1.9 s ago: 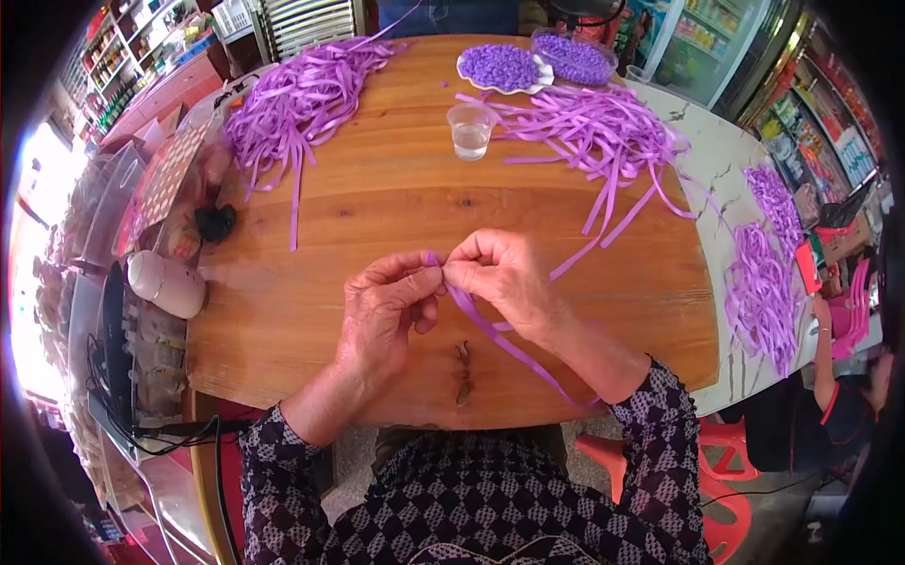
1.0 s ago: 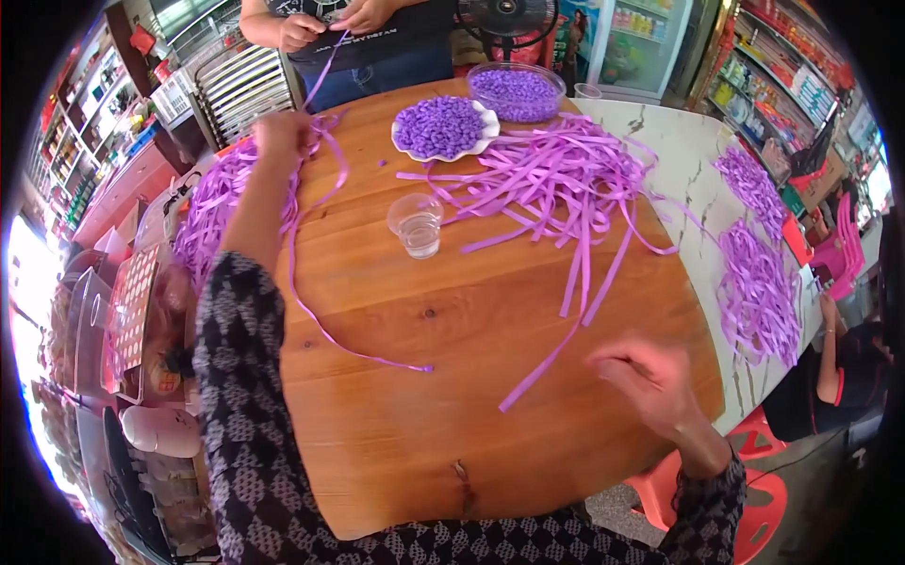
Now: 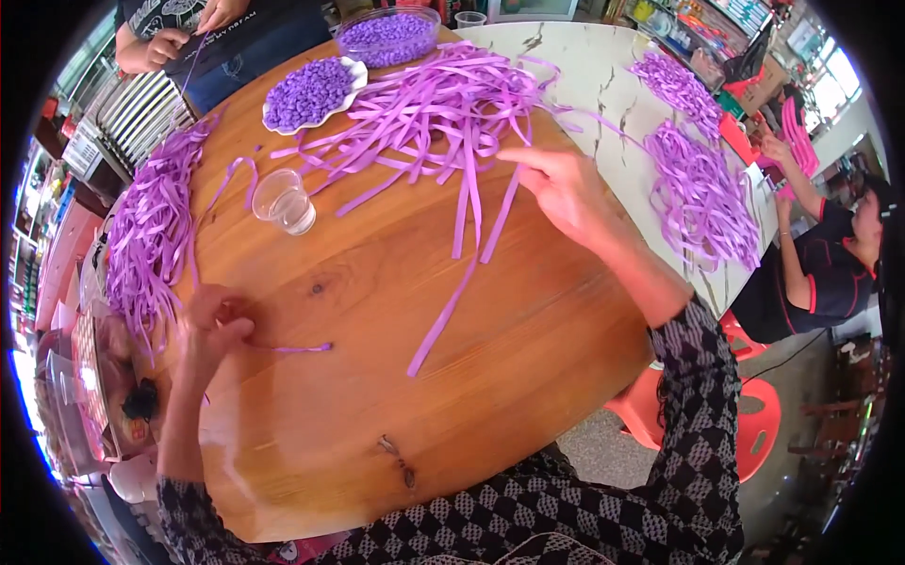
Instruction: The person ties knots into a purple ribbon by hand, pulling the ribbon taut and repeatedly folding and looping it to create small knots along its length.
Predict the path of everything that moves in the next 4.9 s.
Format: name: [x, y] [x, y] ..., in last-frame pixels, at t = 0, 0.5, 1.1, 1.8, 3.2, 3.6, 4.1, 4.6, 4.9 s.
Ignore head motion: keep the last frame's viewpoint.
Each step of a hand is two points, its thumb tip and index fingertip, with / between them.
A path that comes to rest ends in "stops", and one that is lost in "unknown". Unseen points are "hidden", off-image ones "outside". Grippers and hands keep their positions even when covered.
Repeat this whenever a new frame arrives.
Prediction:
purple ribbon: [477, 251] [445, 310] [462, 324] [462, 362] [454, 342] [453, 341] [446, 350] [451, 340] [450, 341]
left hand: [235, 319]/[232, 295] [300, 346]/[298, 321] [259, 490]/[260, 454] [377, 466]/[357, 431] [435, 461]/[428, 446] [420, 457]/[419, 449] [444, 472]/[426, 472] [408, 454]/[406, 451] [413, 452]/[421, 454]
right hand: [529, 175]/[511, 155] [433, 283]/[435, 280] [458, 367]/[458, 365] [430, 458]/[423, 452] [433, 447]/[436, 438] [429, 451]/[430, 444] [441, 467]/[444, 462] [432, 470]/[429, 456] [443, 454]/[441, 439]

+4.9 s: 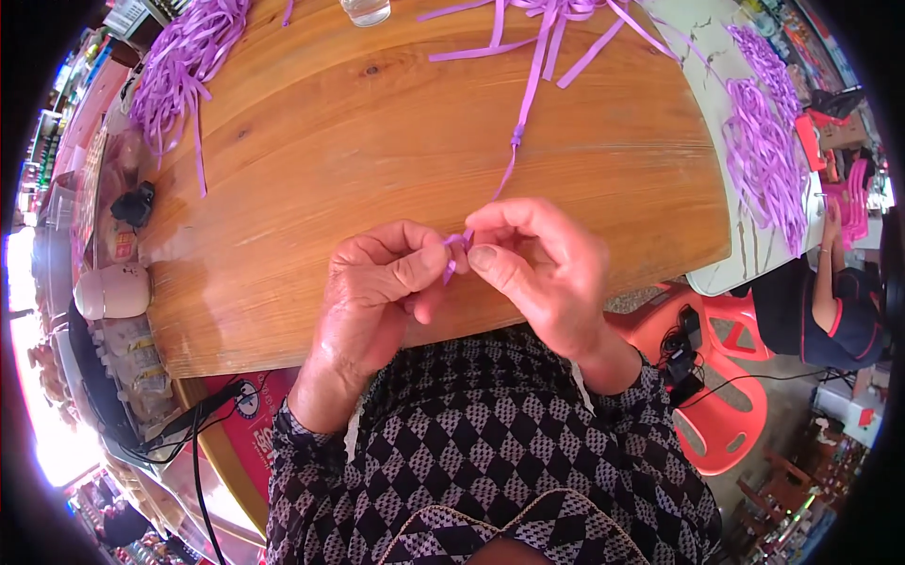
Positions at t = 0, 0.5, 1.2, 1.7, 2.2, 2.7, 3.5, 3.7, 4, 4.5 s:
purple ribbon: [516, 140] [517, 139] [481, 151] stops
left hand: [438, 244]/[444, 257] [461, 254]/[464, 249] [451, 300]/[443, 265] [461, 273]/[463, 261] [458, 268]/[462, 263] [456, 268]/[462, 278] [461, 285]/[459, 266] [461, 272]/[461, 272] [457, 257]/[457, 275] [462, 279]/[461, 267]
right hand: [475, 257]/[479, 236] [495, 247]/[490, 242] [500, 264]/[503, 257] [490, 262]/[494, 258] [485, 269]/[486, 261] [462, 300]/[465, 255] [472, 294]/[477, 279] [472, 289]/[484, 261] [478, 288]/[493, 267] [496, 268]/[501, 266]

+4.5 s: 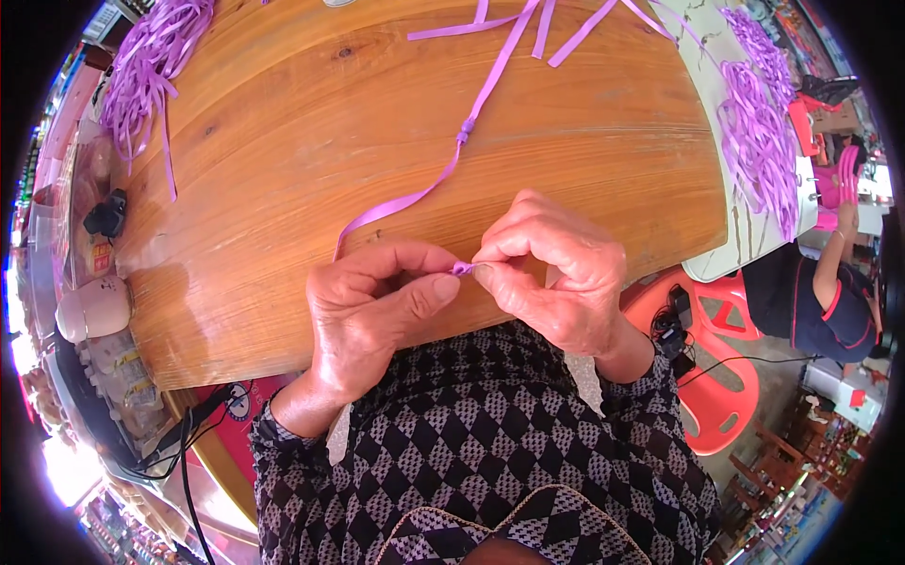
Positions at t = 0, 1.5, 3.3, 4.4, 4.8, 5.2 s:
purple ribbon: [464, 136] [463, 134] [219, 270] [333, 264] [333, 259] [320, 268]
left hand: [452, 280]/[449, 265] [427, 294]/[430, 295] [364, 258]/[322, 166] [300, 253]/[328, 270] [416, 282]/[428, 255] [433, 291]/[424, 265]
right hand: [488, 266]/[494, 264] [472, 303]/[488, 282] [472, 256]/[478, 247] [496, 237]/[494, 235] [458, 276]/[484, 273] [432, 259]/[434, 246]

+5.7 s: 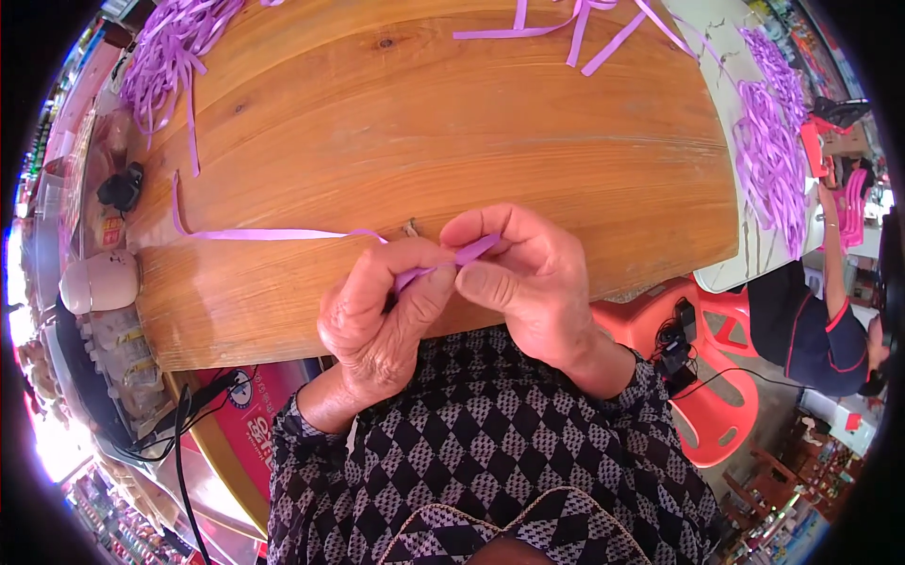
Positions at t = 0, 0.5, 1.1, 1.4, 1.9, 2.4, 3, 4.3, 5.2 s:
purple ribbon: [368, 234] [329, 255] [340, 244] [346, 248] [374, 263] [346, 228] [350, 241] [351, 250] [347, 254]
left hand: [449, 281]/[436, 262] [441, 262]/[444, 280] [445, 247]/[449, 253] [454, 253]/[464, 248] [336, 232]/[338, 205] [472, 287]/[472, 233] [465, 266]/[465, 266] [459, 247]/[461, 246] [472, 270]/[461, 244]
right hand: [459, 273]/[454, 235] [478, 247]/[485, 216] [476, 271]/[489, 263] [483, 270]/[488, 265] [508, 332]/[519, 318] [520, 293]/[525, 281] [499, 257]/[502, 245] [488, 275]/[507, 256] [473, 316]/[471, 265]

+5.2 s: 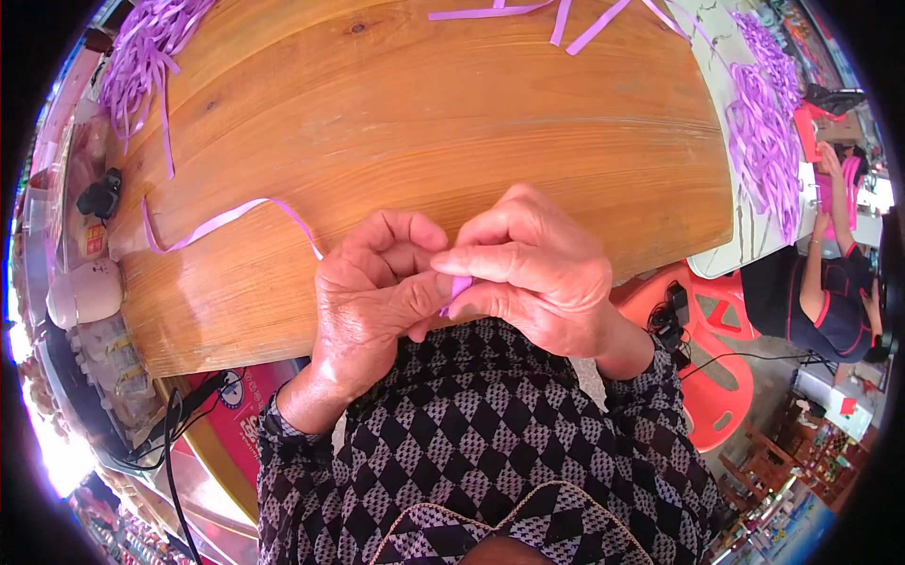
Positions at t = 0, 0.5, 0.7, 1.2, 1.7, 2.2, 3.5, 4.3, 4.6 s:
purple ribbon: [318, 254] [327, 260] [325, 256] [315, 249] [329, 276] [319, 263] [312, 271] [308, 281] [303, 275]
left hand: [450, 266]/[438, 238] [436, 306]/[438, 293] [444, 297]/[445, 283] [435, 281]/[445, 271] [452, 278]/[458, 272] [452, 288]/[453, 279] [459, 300]/[454, 252] [458, 302]/[454, 252] [452, 287]/[441, 235]
right hand: [452, 314]/[447, 261] [465, 300]/[477, 274] [465, 316]/[464, 261] [458, 348]/[462, 241] [453, 328]/[461, 246] [478, 293]/[485, 271] [470, 304]/[470, 265] [487, 276]/[490, 255] [484, 279]/[486, 249]

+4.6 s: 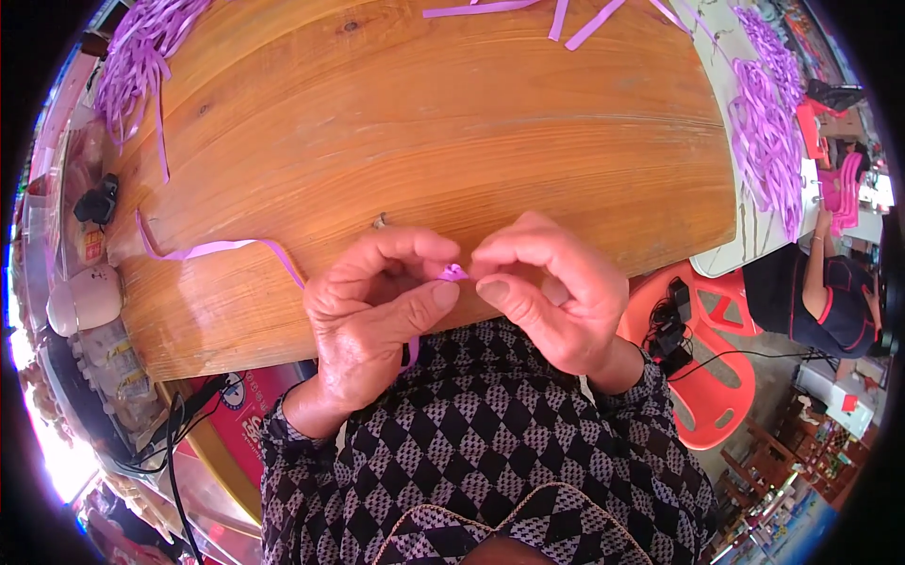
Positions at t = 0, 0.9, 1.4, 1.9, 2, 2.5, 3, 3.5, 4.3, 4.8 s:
purple ribbon: [300, 281] [302, 284] [298, 275] [295, 275] [299, 285] [303, 293] [304, 299] [309, 300] stops
left hand: [453, 291]/[441, 238] [445, 285]/[443, 277] [433, 286]/[437, 289] [427, 289]/[433, 286] [429, 293]/[434, 290] [436, 303]/[446, 299] [445, 288]/[451, 284] [445, 288]/[448, 287] [444, 301]/[446, 295] [445, 303]/[445, 301]
right hand: [485, 284]/[487, 252] [480, 276]/[486, 263] [470, 301]/[471, 280] [475, 327]/[483, 295] [476, 307]/[484, 273] [458, 318]/[469, 303] [467, 302]/[480, 289] [457, 300]/[470, 291] [468, 303]/[474, 293] [454, 323]/[466, 292]

